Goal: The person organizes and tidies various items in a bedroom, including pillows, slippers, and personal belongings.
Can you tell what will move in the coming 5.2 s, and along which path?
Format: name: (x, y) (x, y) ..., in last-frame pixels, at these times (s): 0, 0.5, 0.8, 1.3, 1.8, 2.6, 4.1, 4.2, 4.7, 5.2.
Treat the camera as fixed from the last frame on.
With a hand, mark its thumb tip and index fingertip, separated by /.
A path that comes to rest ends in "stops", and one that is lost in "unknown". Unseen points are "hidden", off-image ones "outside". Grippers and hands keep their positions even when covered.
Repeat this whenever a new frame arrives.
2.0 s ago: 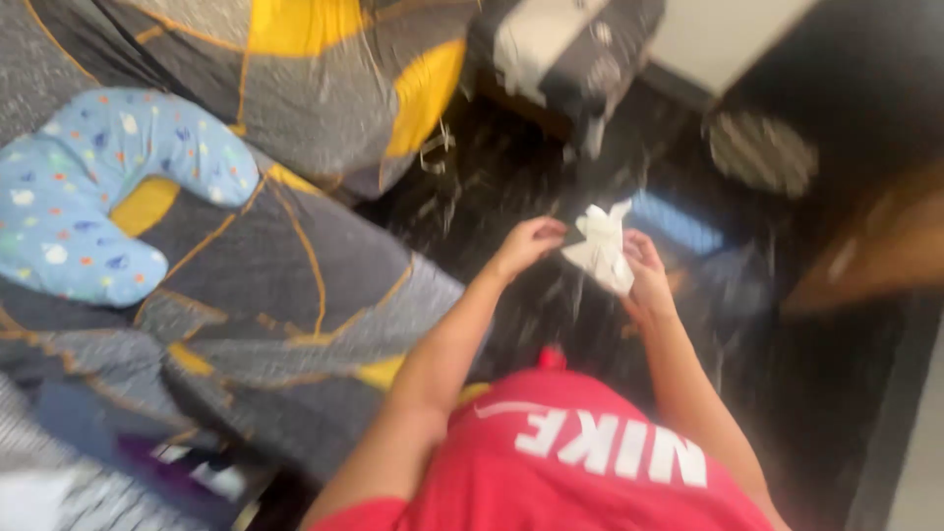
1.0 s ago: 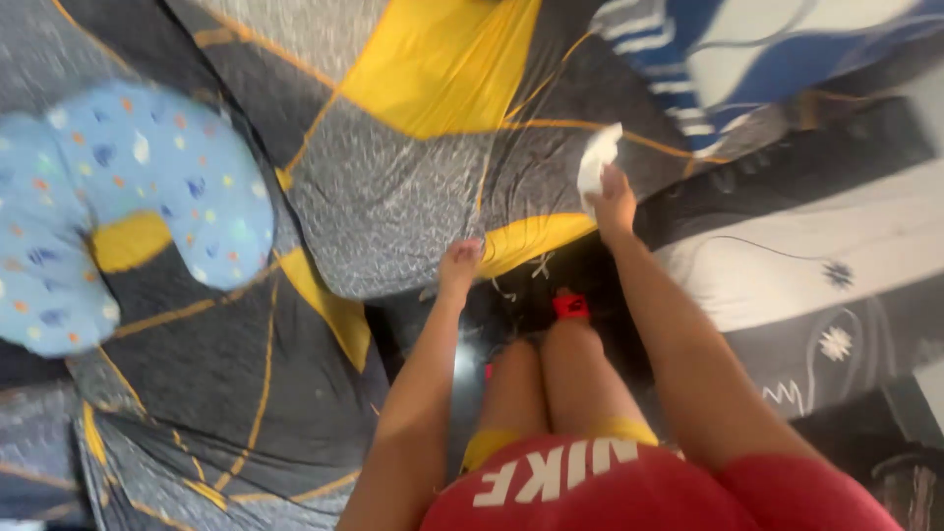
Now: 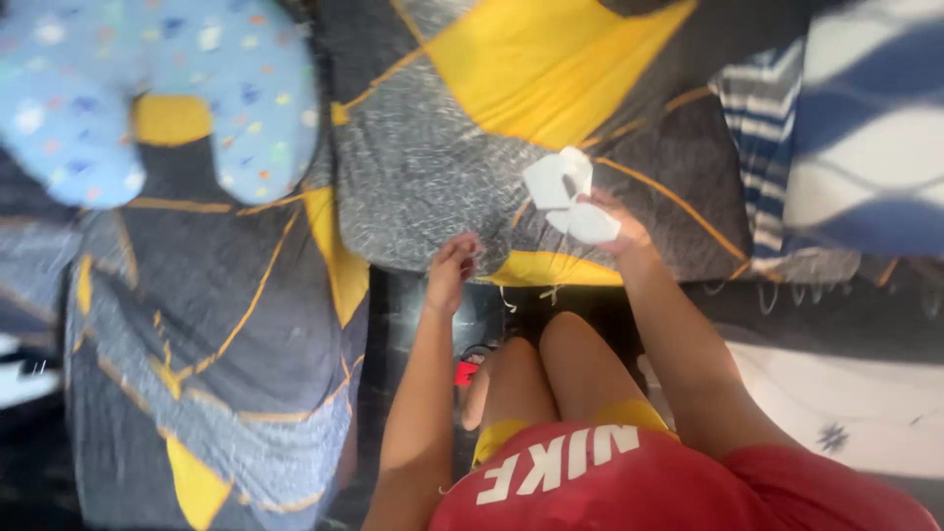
white tissue: (568, 196) (324, 358) outside outside outside outside outside outside outside outside
left hand: (467, 244)/(472, 236) (243, 414)/(252, 379) outside outside outside outside outside outside outside outside
right hand: (581, 197)/(568, 182) (342, 334)/(324, 327) outside outside outside outside outside outside outside outside

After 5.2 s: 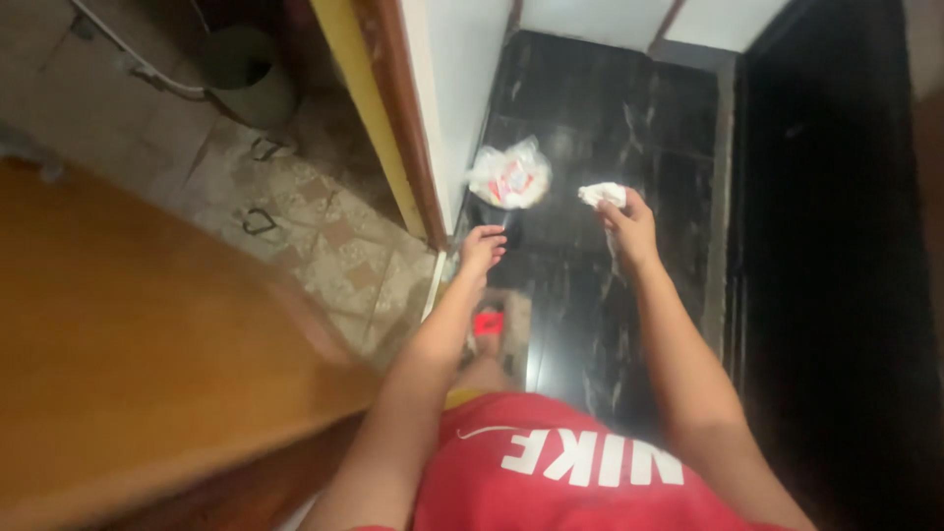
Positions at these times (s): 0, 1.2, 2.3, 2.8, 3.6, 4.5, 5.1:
white tissue: (602, 195) (499, 146) hidden hidden hidden hidden hidden
left hand: (499, 238)/(500, 229) (504, 173)/(504, 170) (493, 174)/(487, 161) (501, 260)/(475, 260) outside outside outside
right hand: (604, 200)/(606, 187) (503, 146)/(500, 137) (494, 156)/(487, 159) (503, 255)/(474, 261) outside outside outside

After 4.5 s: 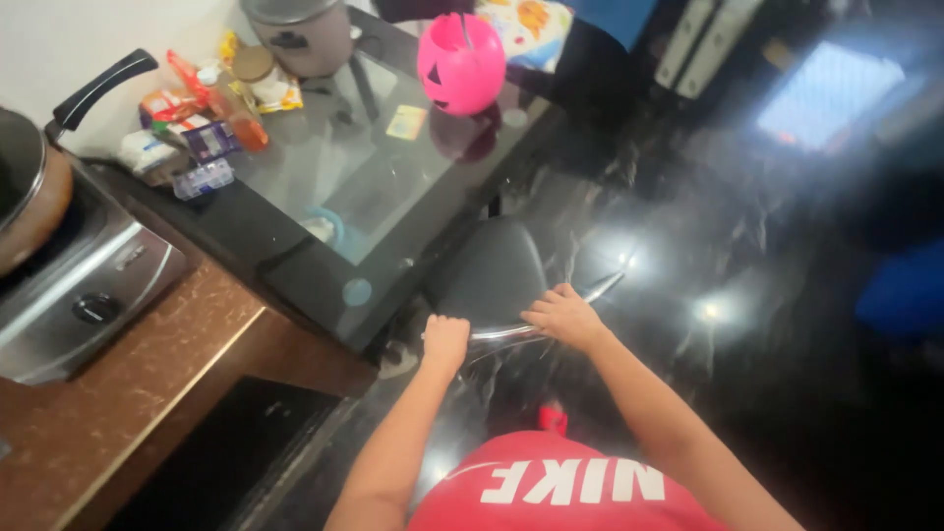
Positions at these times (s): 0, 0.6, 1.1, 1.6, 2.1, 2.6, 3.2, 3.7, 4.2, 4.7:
black chair with chrome-edged backrest: (504, 295) (500, 208) (509, 221) (468, 237) (468, 237) (468, 237) hidden hidden hidden hidden
left hand: (459, 332)/(460, 334) (464, 241)/(467, 223) (473, 242)/(472, 227) (558, 176)/(550, 124) (682, 114)/(695, 69) (849, 37)/outside outside outside outside outside
right hand: (538, 325)/(526, 312) (528, 185)/(519, 178) (534, 184)/(523, 180) (581, 184)/(575, 140) (698, 110)/(714, 74) (850, 54)/(878, 28) outside outside outside outside

